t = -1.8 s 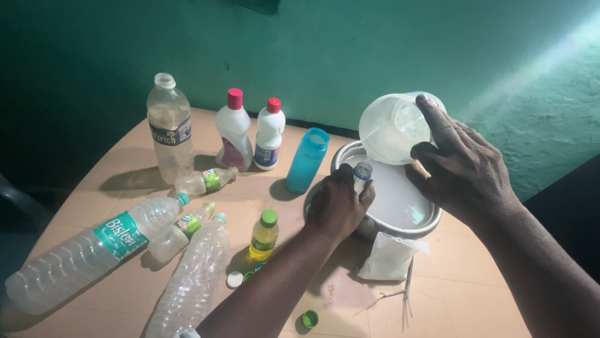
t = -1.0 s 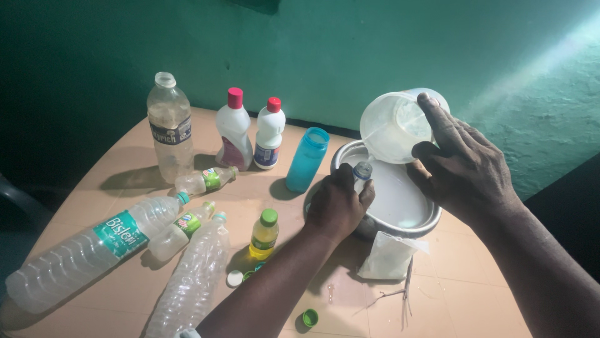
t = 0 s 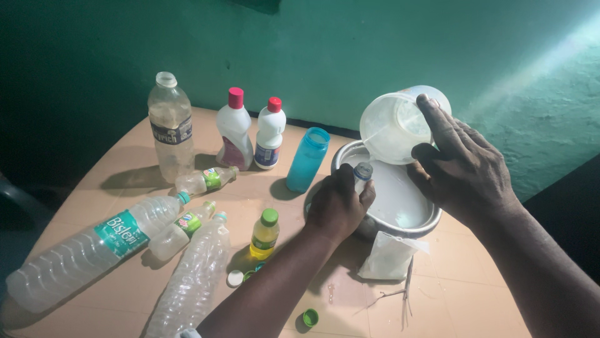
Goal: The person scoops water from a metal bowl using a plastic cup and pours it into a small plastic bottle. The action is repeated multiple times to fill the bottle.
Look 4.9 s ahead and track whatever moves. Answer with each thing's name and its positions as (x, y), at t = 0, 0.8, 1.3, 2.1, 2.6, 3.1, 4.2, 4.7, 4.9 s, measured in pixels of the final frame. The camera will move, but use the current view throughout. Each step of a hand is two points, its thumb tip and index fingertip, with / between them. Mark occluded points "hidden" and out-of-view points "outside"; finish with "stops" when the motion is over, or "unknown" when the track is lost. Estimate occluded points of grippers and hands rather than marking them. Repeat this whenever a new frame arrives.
translucent plastic cup: (403, 123) (402, 123) (401, 125) (401, 146) (391, 179) (397, 189) (388, 193) stops
small clear bottle with blue neck ring and label: (358, 185) (358, 185) (358, 186) (356, 189) (346, 196) stops
right hand: (411, 165)/(424, 157) (412, 165)/(425, 160) (408, 167)/(423, 161) (407, 182)/(419, 172) (402, 203)/(408, 194) (401, 214)/(396, 192) (396, 217)/(398, 204) stops

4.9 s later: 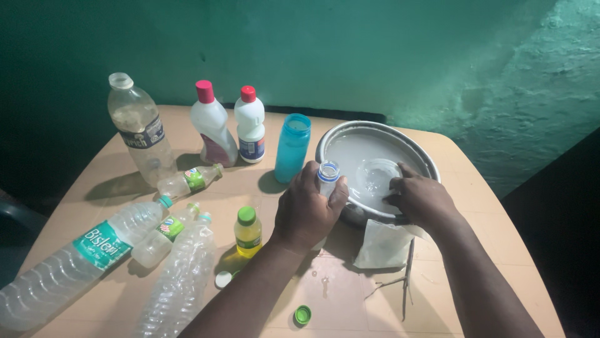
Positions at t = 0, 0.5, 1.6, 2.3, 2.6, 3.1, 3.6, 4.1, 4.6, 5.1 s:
translucent plastic cup: (379, 179) (379, 180) (393, 172) (396, 163) (410, 143) (420, 121) (434, 113) (422, 121) (388, 156) (394, 169)
right hand: (388, 202)/(391, 193) (380, 200)/(391, 191) (391, 192)/(405, 182) (396, 186)/(408, 178) (410, 168)/(423, 160) (418, 148)/(433, 144) (430, 140)/(444, 140) (420, 151)/(426, 152) (398, 184)/(404, 176) (396, 192)/(390, 179)

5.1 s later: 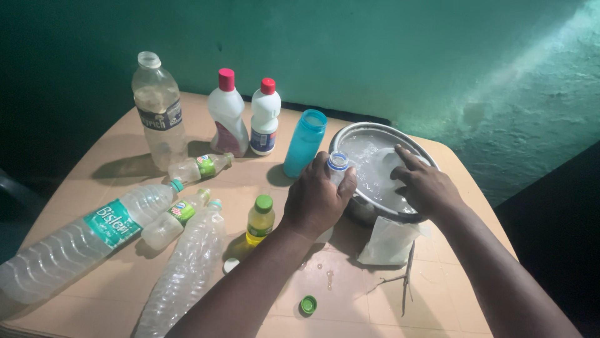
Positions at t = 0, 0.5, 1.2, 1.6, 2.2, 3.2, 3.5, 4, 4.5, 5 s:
translucent plastic cup: (398, 170) (388, 174) (399, 158) (413, 135) (430, 123) (386, 149) (388, 156) (394, 160) (396, 152) (404, 126)
right hand: (400, 192)/(394, 179) (394, 199)/(388, 185) (402, 180)/(412, 172) (416, 162)/(425, 156) (430, 147)/(443, 146) (398, 176)/(400, 176) (395, 180)/(400, 179) (395, 181)/(398, 179) (397, 180)/(405, 174) (406, 161)/(417, 151)

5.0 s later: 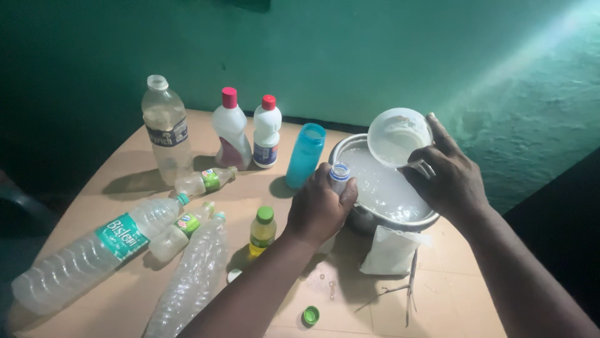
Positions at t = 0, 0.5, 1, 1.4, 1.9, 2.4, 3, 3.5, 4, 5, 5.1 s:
translucent plastic cup: (400, 137) (398, 127) (390, 129) (390, 127) (386, 129) (390, 124) (392, 119) (395, 115) stops
small clear bottle with blue neck ring and label: (337, 188) (349, 184) stops
left hand: (355, 182)/(334, 176) (365, 182)/(345, 176) (366, 181)/(345, 174) (368, 182)/(345, 175) (369, 184)/(346, 176) (368, 185)/(344, 177) (368, 182)/(344, 178) (368, 182)/(345, 177) (367, 181)/(344, 175) (367, 187)/(341, 176) (367, 186)/(340, 175)
right hand: (404, 170)/(415, 161) (406, 164)/(418, 154) (404, 166)/(416, 156) (405, 165)/(416, 155) (402, 168)/(413, 158) (407, 163)/(416, 153) (407, 158)/(418, 149) (409, 154)/(421, 144) (406, 152)/(422, 143) (404, 155)/(419, 146) (405, 155)/(420, 148)

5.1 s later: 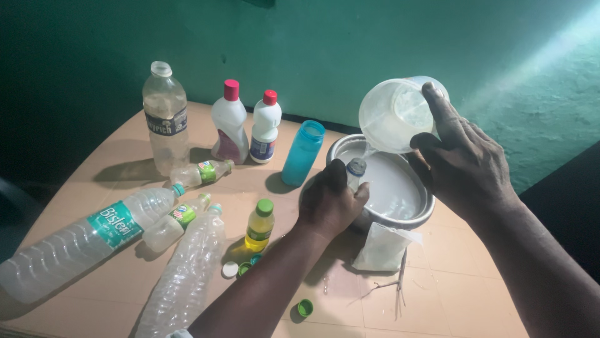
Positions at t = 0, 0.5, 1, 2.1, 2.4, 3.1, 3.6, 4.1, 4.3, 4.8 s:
translucent plastic cup: (401, 114) (401, 113) (399, 113) (400, 111) (397, 112) (388, 151) (387, 179) (381, 189) (382, 190) (386, 187)
small clear bottle with blue neck ring and label: (352, 182) (352, 182) (352, 183) (352, 184) (352, 185) (342, 198) (335, 203) stops
left hand: (367, 186)/(340, 173) (367, 187)/(341, 175) (366, 188)/(341, 176) (367, 189)/(342, 179) (367, 189)/(343, 179) (365, 213)/(334, 180) (354, 226)/(326, 186) (353, 227)/(325, 190) stops
right hand: (407, 156)/(421, 150) (410, 156)/(421, 150) (409, 157)/(420, 150) (408, 154)/(417, 142) (407, 151)/(414, 147) (394, 187)/(406, 179) (397, 205)/(400, 198) (395, 213)/(393, 202) (392, 212)/(392, 203) (392, 208)/(400, 201)

